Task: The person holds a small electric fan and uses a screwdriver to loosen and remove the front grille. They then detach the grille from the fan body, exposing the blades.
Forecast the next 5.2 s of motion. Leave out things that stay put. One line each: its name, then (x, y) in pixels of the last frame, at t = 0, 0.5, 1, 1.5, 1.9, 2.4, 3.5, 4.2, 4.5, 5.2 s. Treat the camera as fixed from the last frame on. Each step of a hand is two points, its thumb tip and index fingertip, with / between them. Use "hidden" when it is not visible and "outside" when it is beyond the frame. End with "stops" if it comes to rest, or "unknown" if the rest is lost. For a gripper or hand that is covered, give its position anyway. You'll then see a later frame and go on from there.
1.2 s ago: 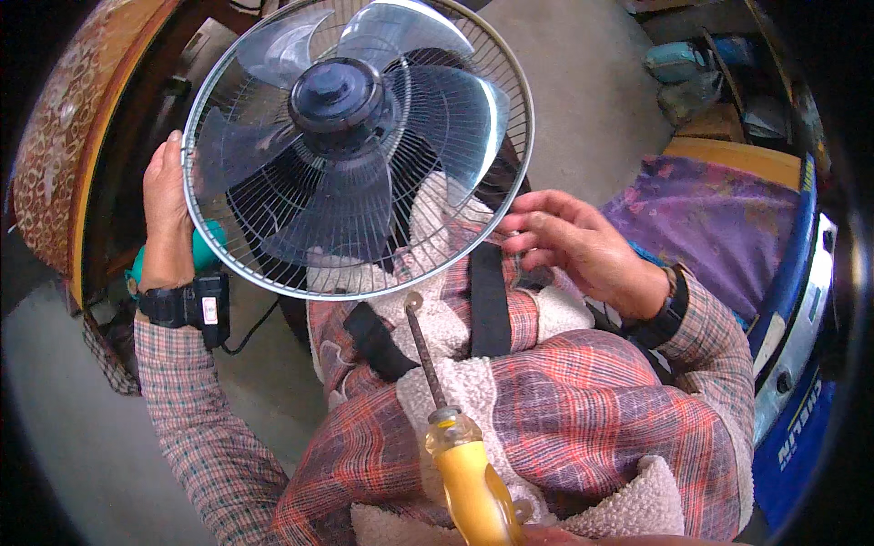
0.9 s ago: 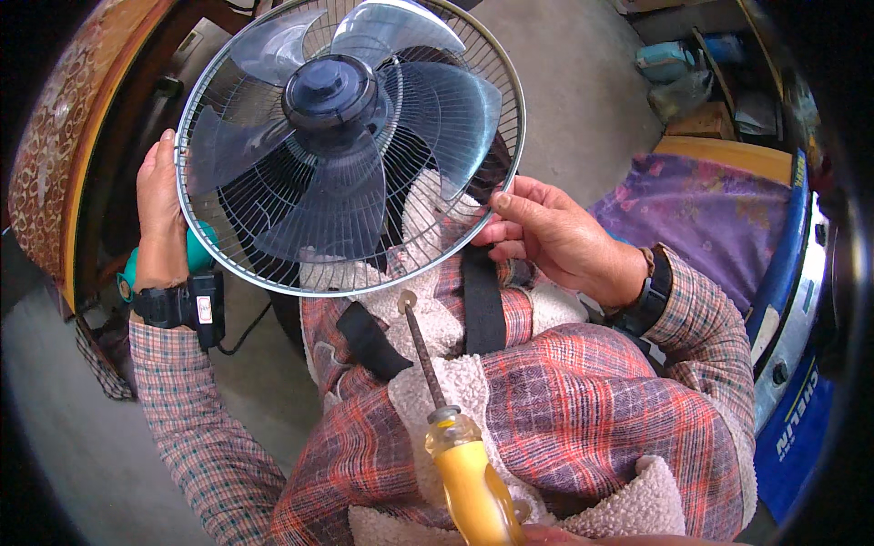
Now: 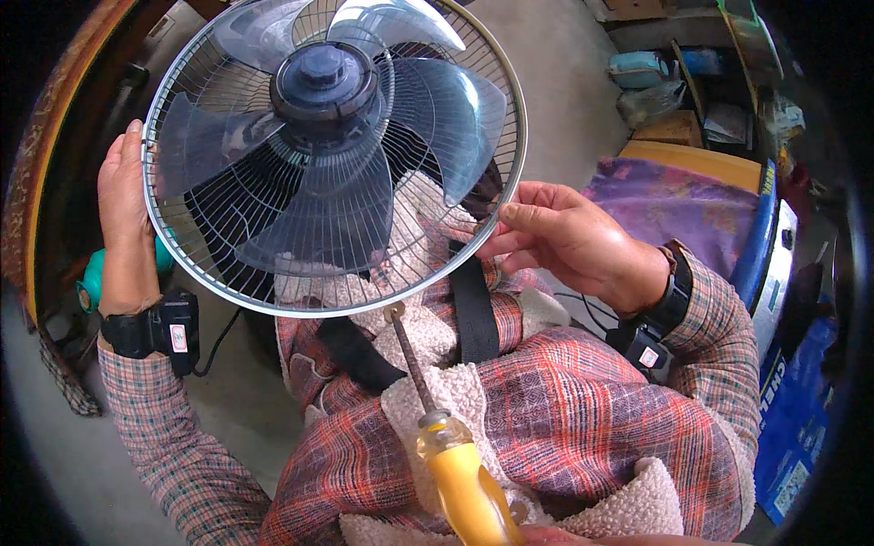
electric fan with translucent blades and wire grille: (333, 136) (323, 115) (317, 121) (314, 123) (313, 112) (311, 109) (323, 121) (322, 102) (312, 101) (327, 107)
right hand: (507, 204)/(492, 217) (521, 183)/(505, 206) (513, 188)/(499, 202) (501, 206)/(485, 213) (508, 193)/(518, 151) (499, 237)/(465, 212) (382, 293)/(355, 284) (397, 297)/(333, 293) (417, 295)/(364, 293) (130, 68)/(128, 72)

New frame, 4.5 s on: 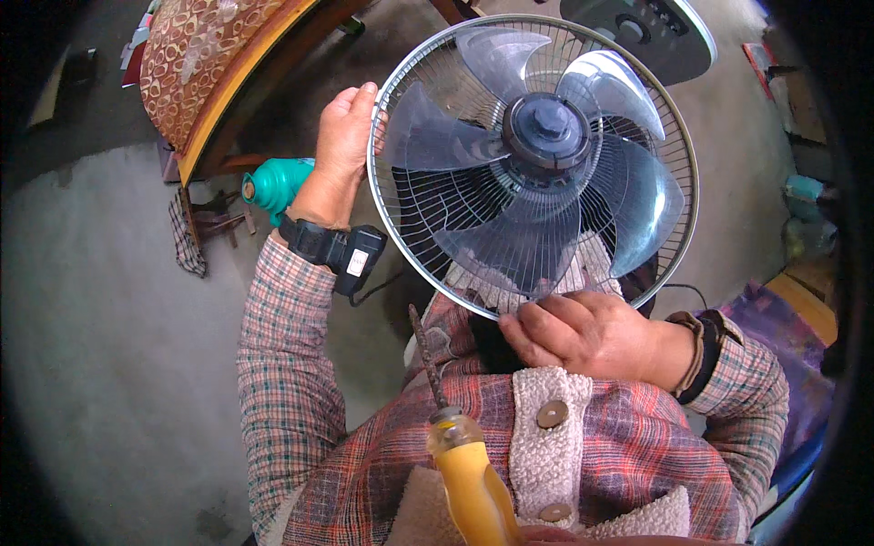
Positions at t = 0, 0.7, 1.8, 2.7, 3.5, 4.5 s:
electric fan with translucent blades and wire grille: (535, 161) (542, 163) (553, 162) (548, 157) stops
right hand: (549, 334)/(519, 316) (386, 58)/(380, 56) (654, 327)/(650, 318) outside (552, 21)/(550, 28) (559, 23)/(553, 23)

